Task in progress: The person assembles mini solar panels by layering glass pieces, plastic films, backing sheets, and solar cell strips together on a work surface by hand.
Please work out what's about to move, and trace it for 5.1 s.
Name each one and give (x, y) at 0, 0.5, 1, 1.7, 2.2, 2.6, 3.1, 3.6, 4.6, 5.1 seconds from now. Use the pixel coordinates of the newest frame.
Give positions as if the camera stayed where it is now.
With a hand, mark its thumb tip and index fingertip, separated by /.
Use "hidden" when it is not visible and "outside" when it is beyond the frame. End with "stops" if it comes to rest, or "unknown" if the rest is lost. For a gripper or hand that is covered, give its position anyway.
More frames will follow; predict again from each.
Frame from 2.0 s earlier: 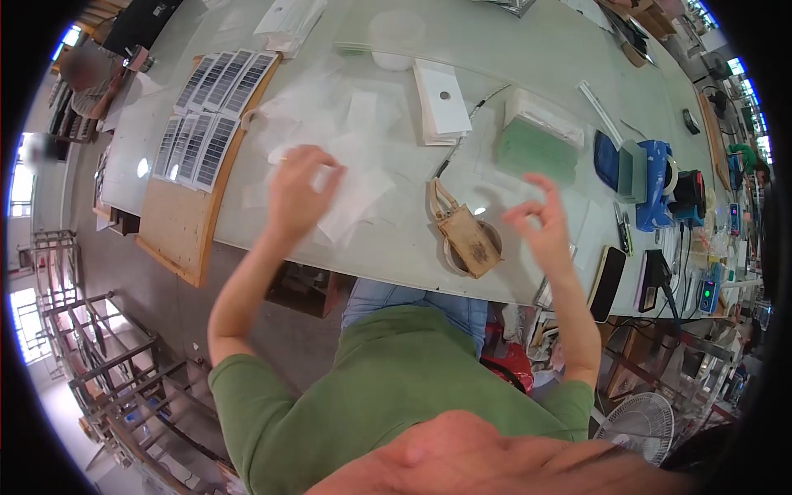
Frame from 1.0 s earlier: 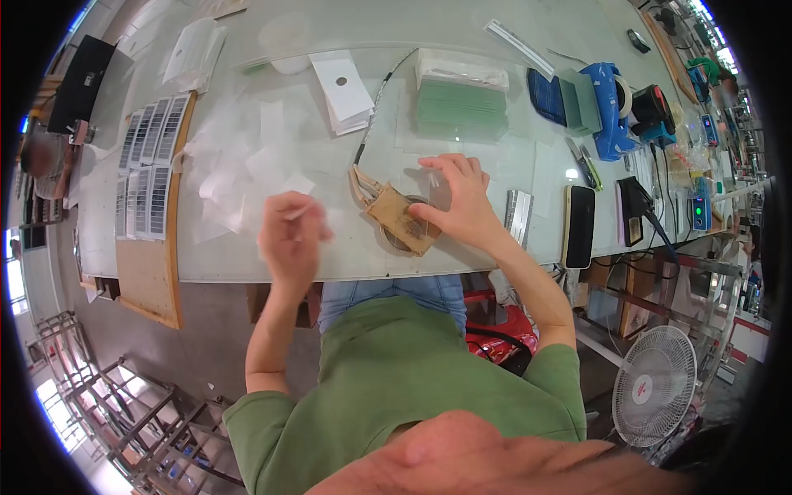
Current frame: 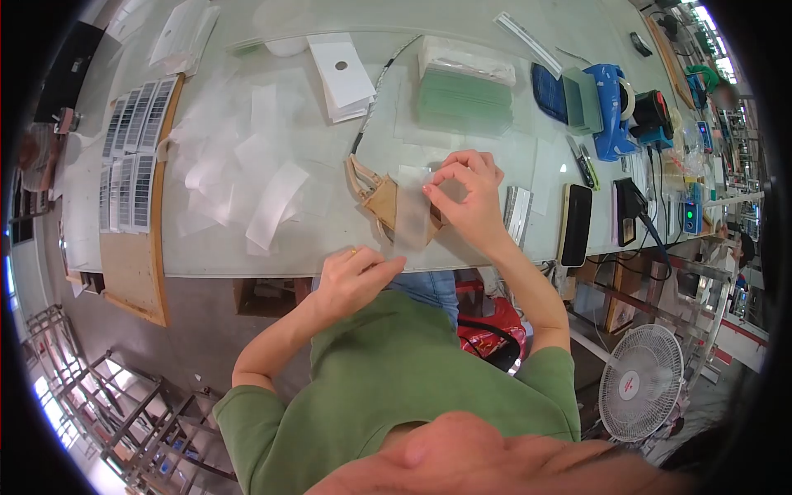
solar cell strip: (517, 217) (517, 217) (517, 217) (516, 226) (438, 208) (411, 210) stops
left hand: (388, 272)/(400, 264) (392, 270)/(400, 259) (383, 269)/(401, 258) (379, 268)/(401, 257) (380, 274)/(404, 259) (374, 274)/(404, 260) (372, 272)/(403, 261) (376, 274)/(404, 261) (375, 275)/(403, 261) (357, 182)/(363, 165)
right hand: (426, 194)/(434, 188) (427, 191)/(435, 186) (459, 195)/(472, 167) (517, 224)/(538, 193) (450, 192)/(457, 162) (415, 192)/(421, 163) (416, 194)/(424, 167) (415, 196)/(424, 170) (409, 195)/(423, 170) (415, 191)/(431, 161)

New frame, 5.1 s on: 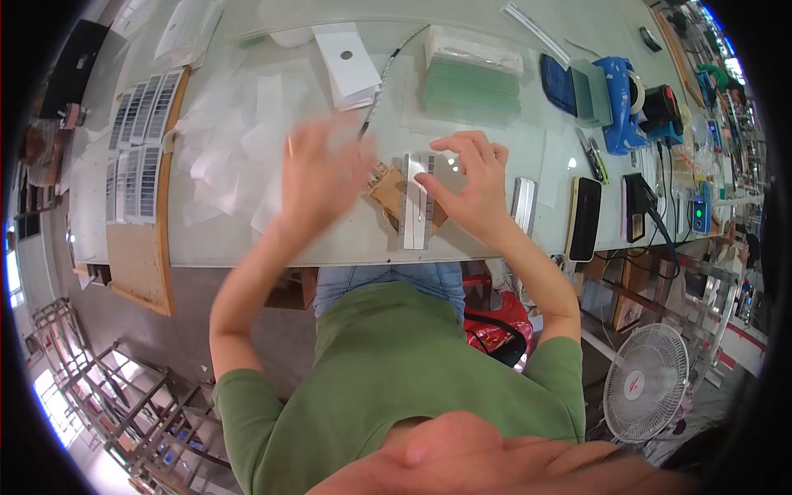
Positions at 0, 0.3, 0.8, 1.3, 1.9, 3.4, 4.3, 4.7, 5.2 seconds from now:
solar cell strip: (416, 200) (415, 202) hidden hidden hidden (419, 219) (423, 223) stops
white backing sheet with hole: (346, 58) (347, 57) (415, 187) (417, 204) (417, 200) (419, 220) (423, 224) (424, 223) (438, 267)
left hand: (362, 170)/(368, 154) (346, 89)/(341, 76) (388, 250)/(405, 245) (383, 256)/(395, 256) (394, 254)/(401, 249) (411, 221)/(421, 203) (415, 225)/(425, 210) (416, 225)/(427, 209) (400, 261)/(408, 255)
right hand: (420, 180)/(437, 150) (435, 180)/(450, 158) (438, 181)/(435, 184) (437, 203)/(449, 214) (434, 206)/(449, 209) (451, 197)/(459, 190) (452, 191)/(450, 193) (457, 188)/(459, 186) (462, 274)/(467, 275)

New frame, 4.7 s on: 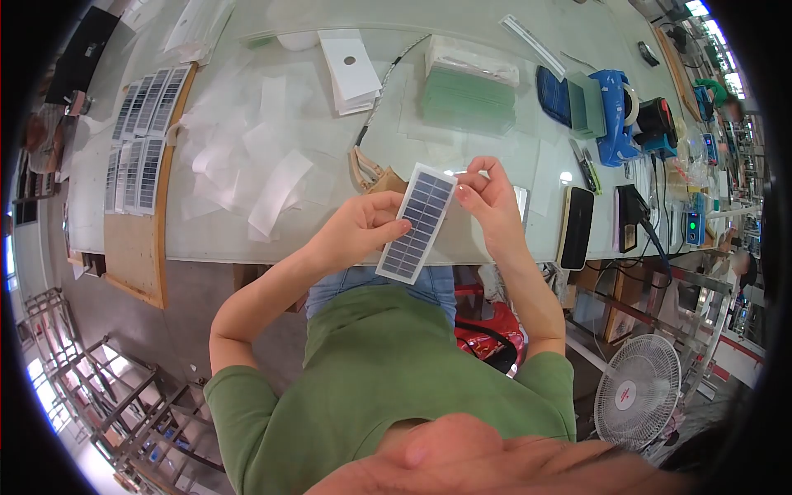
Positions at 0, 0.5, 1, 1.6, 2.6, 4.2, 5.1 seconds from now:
solar cell strip: (417, 224) (417, 227) (417, 229) (410, 224) (117, 181) hidden hidden
white backing sheet with hole: (417, 224) (429, 264) (417, 229) (410, 224) (117, 181) hidden hidden
translucent plastic film: hidden hidden hidden hidden (137, 210) (252, 219) (307, 210)
left hand: (409, 226)/(420, 211) (392, 258)/(400, 251) (391, 232)/(399, 232) (379, 242)/(383, 239) (105, 194)/(102, 193) (289, 185)/(284, 171) (318, 185)/(323, 171)
right hand: (451, 191)/(452, 189) (453, 272)/(457, 272) (435, 214)/(448, 206) (430, 208)/(446, 172) (336, 384)/(102, 192) (451, 181)/(467, 159) (424, 194)/(427, 155)

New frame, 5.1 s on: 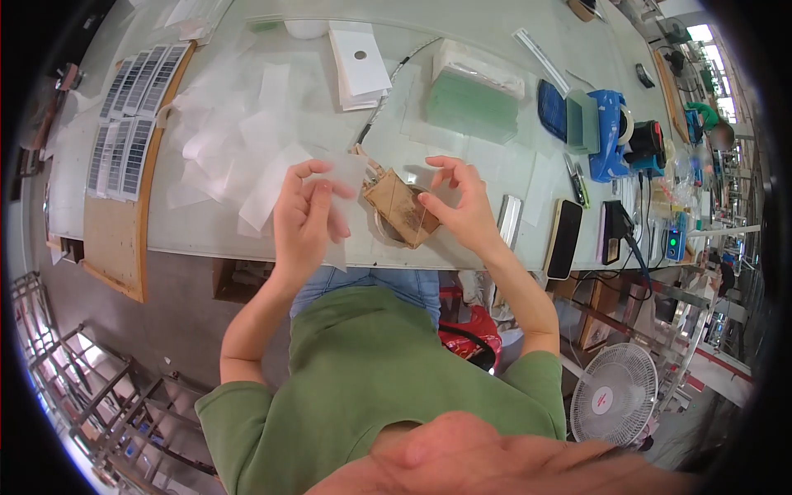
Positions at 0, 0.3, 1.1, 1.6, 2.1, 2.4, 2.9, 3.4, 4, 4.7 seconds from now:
clear glass piece: (412, 198) (415, 202) (425, 213) (487, 263) (416, 207) (418, 210) (418, 210) (417, 210) (413, 210) (422, 215)
translucent plastic film: (337, 213) (379, 219) (373, 244) (382, 278) (354, 248) (396, 225) (420, 222) (420, 209) (414, 209) (422, 218)
left hand: (322, 182)/(327, 168) (355, 208)/(357, 184) (350, 237)/(364, 223) (374, 259)/(395, 252) (327, 221)/(344, 209) (366, 221)/(378, 209) (383, 271)/(392, 258) (383, 268)/(398, 259) (387, 266)/(394, 258) (378, 274)/(390, 271)
right hand: (425, 198)/(430, 159) (426, 197)/(430, 165) (445, 199)/(451, 170) (485, 210)/(478, 166) (428, 194)/(432, 170) (424, 214)/(432, 187) (428, 194)/(437, 191) (433, 183)/(442, 179) (432, 182)/(441, 178) (442, 194)/(446, 180)

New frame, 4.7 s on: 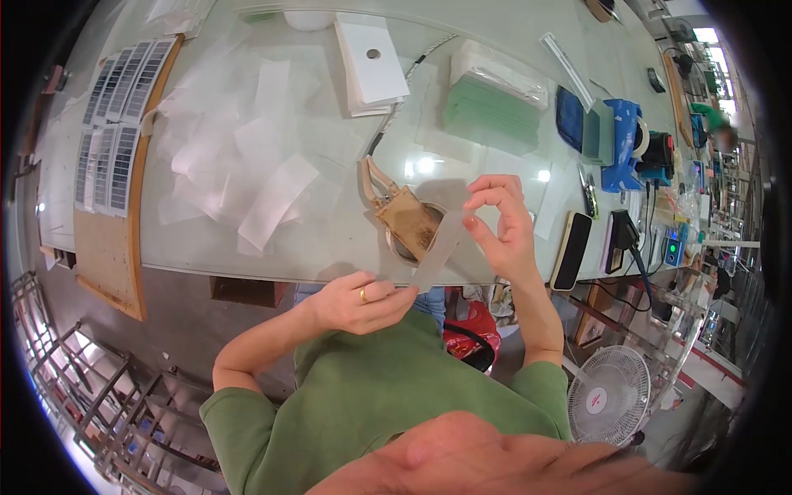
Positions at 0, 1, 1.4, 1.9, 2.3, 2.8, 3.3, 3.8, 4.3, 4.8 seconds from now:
clear glass piece: (442, 245) (494, 263) (525, 255) (567, 118) (468, 132) (275, 5) (277, 14) hidden hidden hidden
translucent plastic film: (442, 247) (434, 295) (448, 301) (302, 228) (274, 201) (269, 203) (265, 210) (269, 207) (263, 212) (263, 210)
left hand: (390, 296)/(403, 294) (409, 283)/(426, 275) (428, 302)/(439, 304) (307, 248)/(310, 238) (270, 229)/(268, 216) (279, 236)/(277, 227) (280, 237)/(277, 230) (282, 234)/(280, 226) (282, 240)/(280, 231) (283, 240)/(282, 234)
right hand: (462, 219)/(468, 205) (459, 321)/(463, 313) (537, 233)/(547, 197) (558, 109)/(560, 101) (475, 114)/(470, 100) (240, 30)/outside (254, 38)/(250, 21) (249, 40)/(244, 28) (246, 35)/(246, 12) (251, 30)/(257, 1)

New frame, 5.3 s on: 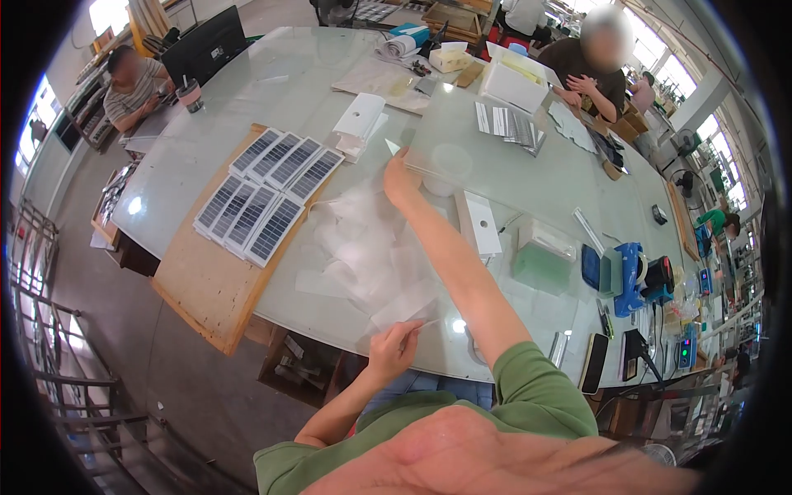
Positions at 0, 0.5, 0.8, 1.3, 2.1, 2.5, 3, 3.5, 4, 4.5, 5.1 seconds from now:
translucent plastic film: (405, 309) (403, 306) (416, 317) (477, 337) (497, 357) (459, 350) (476, 348) (503, 351) (502, 340) stops
clear glass piece: (406, 161) (444, 265) (525, 312) (548, 337) (548, 351) (539, 340) (506, 329) (514, 331) stops
left hand: (412, 329)/(417, 324) (402, 325)/(402, 319) (414, 324)/(419, 318) (472, 336)/(475, 333) (489, 352)/(498, 338) (461, 336)/(463, 314) (472, 346)/(473, 325) (496, 370)/(497, 337) (475, 374)/(491, 365) (481, 374)/(491, 367) (482, 373)/(495, 367)
right hand: (394, 169)/(406, 152) (439, 248)/(417, 243) (541, 294)/(501, 294) (566, 324)/(531, 311) (538, 349)/(549, 339) (533, 335)/(559, 298) (500, 333)/(512, 306) (510, 339)/(516, 334) (511, 324)/(518, 321) stops

